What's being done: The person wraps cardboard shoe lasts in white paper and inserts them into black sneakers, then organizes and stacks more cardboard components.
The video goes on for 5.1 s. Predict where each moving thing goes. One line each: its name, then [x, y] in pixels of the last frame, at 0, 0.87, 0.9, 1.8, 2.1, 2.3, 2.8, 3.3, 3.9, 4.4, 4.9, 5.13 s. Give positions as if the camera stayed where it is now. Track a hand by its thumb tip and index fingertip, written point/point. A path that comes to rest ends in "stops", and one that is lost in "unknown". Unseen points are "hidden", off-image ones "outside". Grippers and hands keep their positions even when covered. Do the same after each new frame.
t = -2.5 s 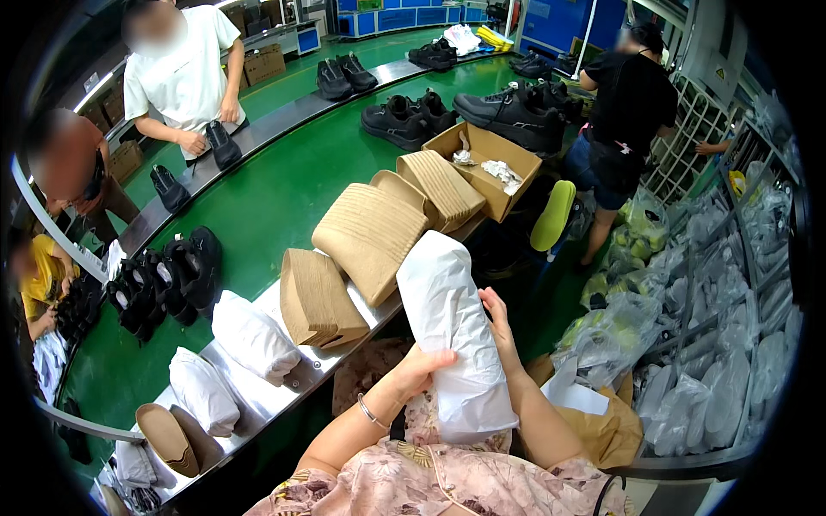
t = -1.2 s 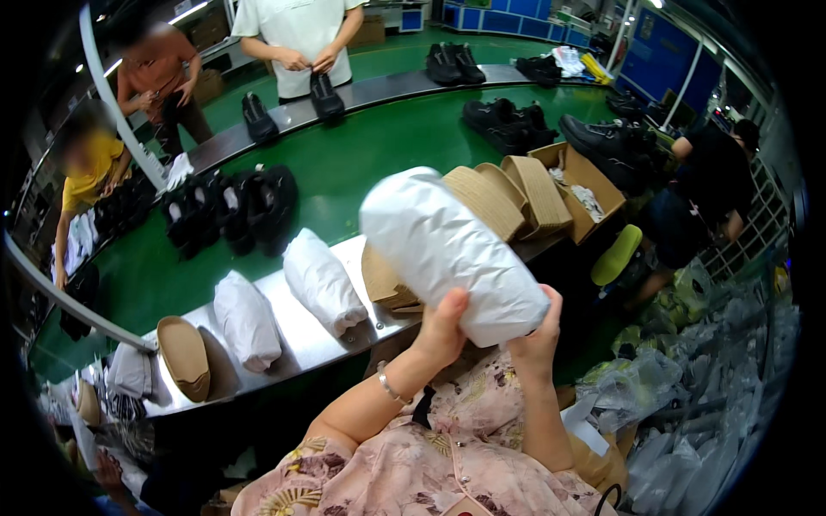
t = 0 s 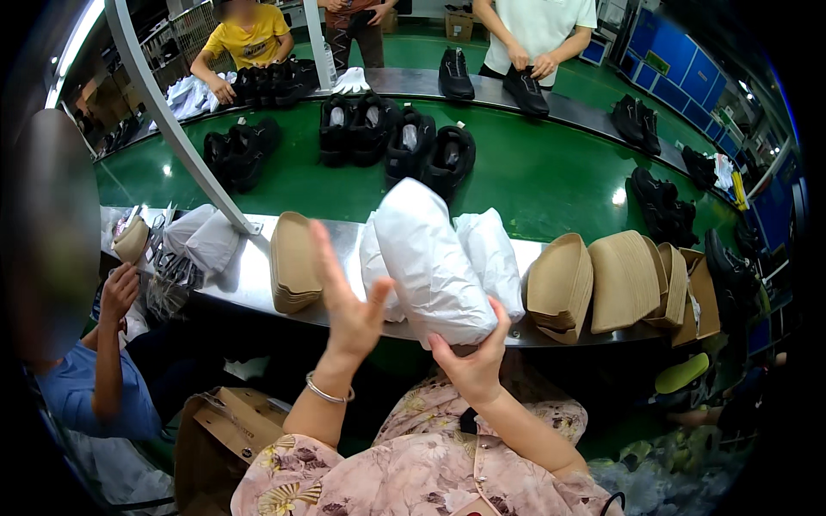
paper-wrapped shoe last: [431, 264] [389, 259] stops
cardboard shoe last: [296, 258] [296, 258] [296, 258] [288, 159] [499, 256] [588, 339] [596, 419] [584, 421] [600, 416] [616, 396] [597, 378] [600, 377]
white paper sheet: hidden hidden hidden hidden hidden hidden [571, 496] [545, 484] [595, 477] [617, 426] [600, 402] [603, 402]
left hand: [397, 280]/[346, 227] [286, 258]/[269, 235] [275, 258]/[262, 239] [275, 264]/[273, 250] [377, 290]/[383, 249] [561, 344]/[565, 327] [594, 403]/[594, 403] [587, 405]/[586, 407] [597, 407]/[595, 408] [600, 403]/[600, 405] [593, 383]/[601, 380] [592, 388]/[600, 385]
right hand: [431, 343]/[488, 298] [377, 309]/[401, 268] [355, 302]/[375, 264] [329, 188]/[322, 177] [550, 259]/[530, 244] [611, 355]/[603, 340] [573, 489]/[573, 485] [555, 482]/[551, 486] [576, 477]/[583, 470] [602, 425]/[616, 423] [597, 390]/[619, 367] [610, 386]/[631, 367]

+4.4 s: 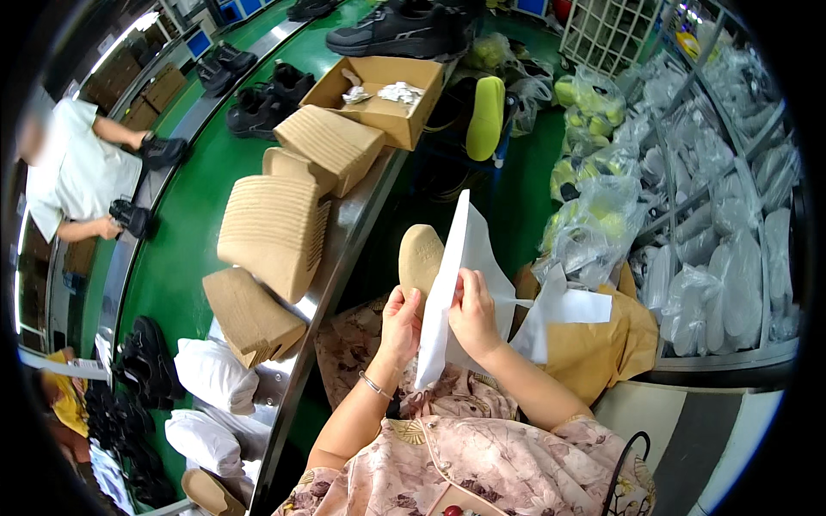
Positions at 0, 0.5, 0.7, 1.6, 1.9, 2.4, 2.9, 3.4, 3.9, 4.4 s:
cardboard shoe last: [421, 262] [375, 291] [374, 289] [381, 282] [431, 215] [354, 262] [351, 285] [328, 269] [287, 259] [282, 262]
white paper sheet: [458, 277] [397, 309] [396, 308] [393, 306] [421, 242] [357, 271] [353, 294] [339, 282] [294, 264] [286, 267]
left hand: [414, 290]/[419, 288] [375, 303]/[380, 285] [378, 307]/[383, 292] [385, 315]/[389, 312] [341, 304]/[340, 286] [353, 283]/[354, 260] [298, 307]/[360, 258] [301, 305]/[342, 252] [262, 272]/[301, 234] [263, 283]/[303, 239]
right hand: [445, 296]/[454, 277] [377, 309]/[359, 275] [379, 293]/[363, 262] [366, 302]/[375, 223] [405, 212]/[444, 152] [374, 256]/[383, 199] [396, 262]/[374, 264] [365, 227]/[355, 212] [358, 285]/[374, 252] [365, 278]/[375, 256]

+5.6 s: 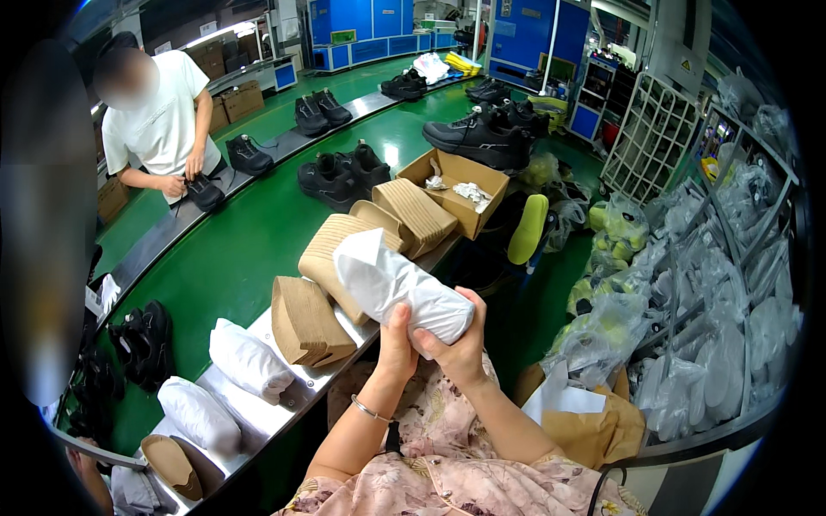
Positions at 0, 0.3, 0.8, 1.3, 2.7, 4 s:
cardboard shoe last: [403, 286] [421, 286] [403, 325] [367, 346] [385, 162] hidden
white paper sheet: [403, 286] [421, 286] [403, 325] [367, 346] [385, 162] hidden
black sneaker: [330, 182] [330, 182] [330, 182] [330, 182] [309, 183] [306, 189]
left hand: [402, 306]/[412, 290] [413, 311]/[404, 289] [370, 277]/[377, 272] [326, 280]/[346, 259] [326, 189]/[322, 182] [313, 185]/[314, 184]
right hand: [418, 335]/[459, 289] [438, 325]/[469, 292] [429, 361]/[456, 323] [432, 360]/[468, 311] [405, 181]/[421, 158] [319, 204]/[323, 192]

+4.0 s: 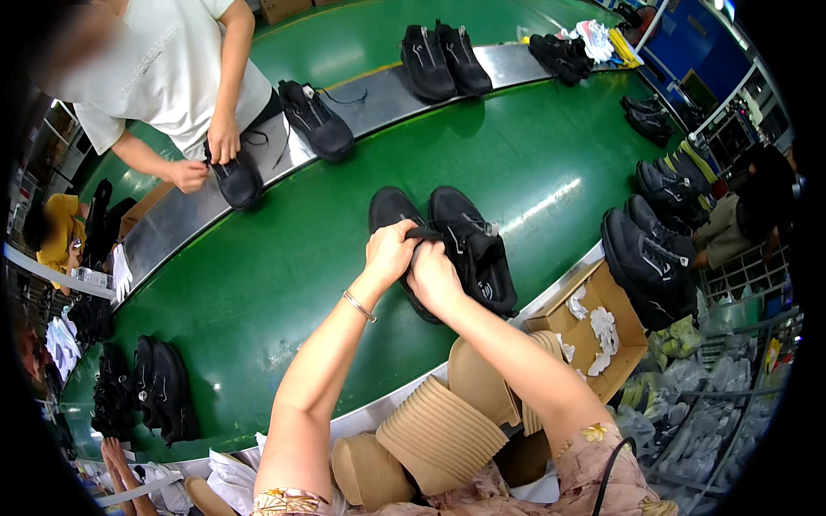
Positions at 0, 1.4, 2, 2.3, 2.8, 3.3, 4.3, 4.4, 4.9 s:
paper-wrapped shoe last: [297, 475] [297, 475] [308, 488] outside [355, 494] [595, 322] [624, 312] [620, 306] [515, 315]
black sneaker: [403, 248] [385, 281] stops
left hand: [416, 237]/[416, 228] [237, 475]/[228, 458] [273, 494]/[271, 467] outside/[288, 515] outside/[342, 468] [472, 278]/[477, 275] [393, 194]/[377, 201] [430, 240]/[400, 235] [399, 234]/[391, 240]
right hand: [416, 267]/[427, 248] [340, 515]/[325, 498] outside/[342, 502] outside outside/[423, 495] [575, 369]/[602, 331] [630, 355]/[639, 328] [625, 350]/[636, 323] [529, 347]/[558, 316]

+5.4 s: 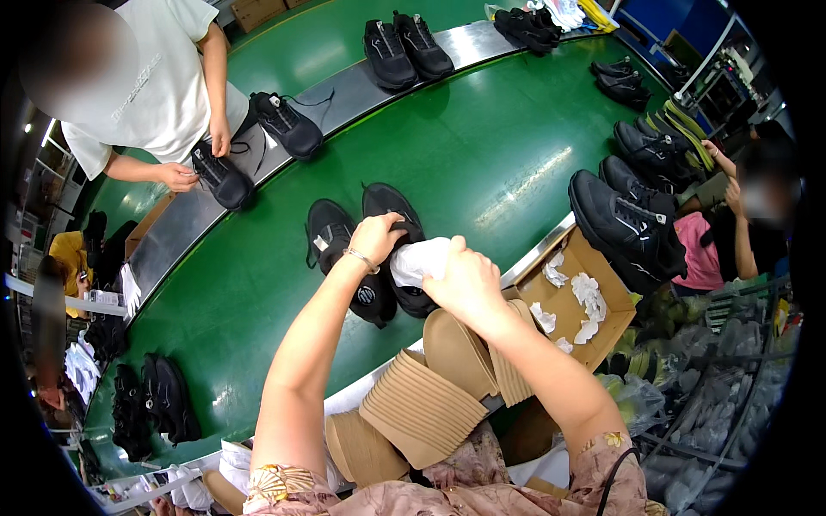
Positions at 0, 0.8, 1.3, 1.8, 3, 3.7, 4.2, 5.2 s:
paper-wrapped shoe last: [423, 262] [413, 246] [399, 251] [382, 257] stops
black sneaker: [399, 239] [402, 237] [400, 240] [399, 247] [374, 300] stops
large stack of cardboard lasts: [422, 408] [422, 408] [422, 408] [422, 408] [418, 391] [425, 408] stops
small stack of cardboard lasts: [361, 450] [361, 450] [361, 450] [361, 450] [361, 450] [342, 460] [317, 465] [326, 461]
cardboard shoe last: hidden hidden hidden hidden [343, 473] [325, 478] [303, 479] [287, 496]
paper-wrapped shoe last: [283, 439] [283, 439] [283, 439] [283, 439] [283, 439] [283, 439] [277, 461] [274, 466]
left hand: [405, 234]/[403, 220] [409, 228]/[404, 221] [406, 225]/[402, 220] [395, 221]/[387, 213] [397, 471]/[382, 469] [366, 467]/[336, 458] [325, 472]/[307, 457] [291, 488]/[295, 481]
right hand: [432, 278]/[458, 257] [411, 262]/[427, 243] [410, 250]/[421, 245] [455, 232]/[461, 213] [473, 402]/[480, 388] [384, 457]/[378, 444] [326, 465]/[317, 445] [321, 457]/[315, 438]

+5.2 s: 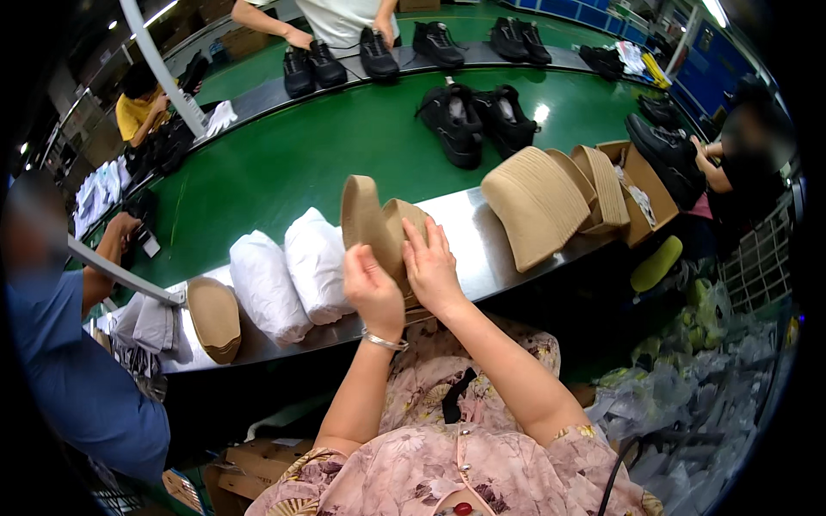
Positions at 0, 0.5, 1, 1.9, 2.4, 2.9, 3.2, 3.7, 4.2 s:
cardboard shoe last: [368, 230] [550, 319] [546, 357] [560, 348] [577, 318] [537, 314] [528, 309] [526, 311] [521, 308]
white paper sheet: hidden [617, 411] [569, 421] [603, 406] [585, 358] [550, 338] [541, 334] [543, 323] [537, 332]
left hand: [362, 247]/[366, 250] [495, 306]/[504, 316] [525, 330]/[528, 339] [543, 333]/[542, 338] [554, 327]/[554, 334] [525, 327]/[531, 327] [519, 325]/[526, 325] [520, 327]/[526, 322] [517, 334]/[524, 318]
right hand: [404, 247]/[408, 221] [530, 348]/[556, 295] [582, 423]/[584, 422] [591, 403]/[585, 403] [575, 357]/[582, 348] [532, 341]/[552, 310] [538, 330]/[544, 317] [539, 330]/[556, 304] [516, 366]/[554, 316]

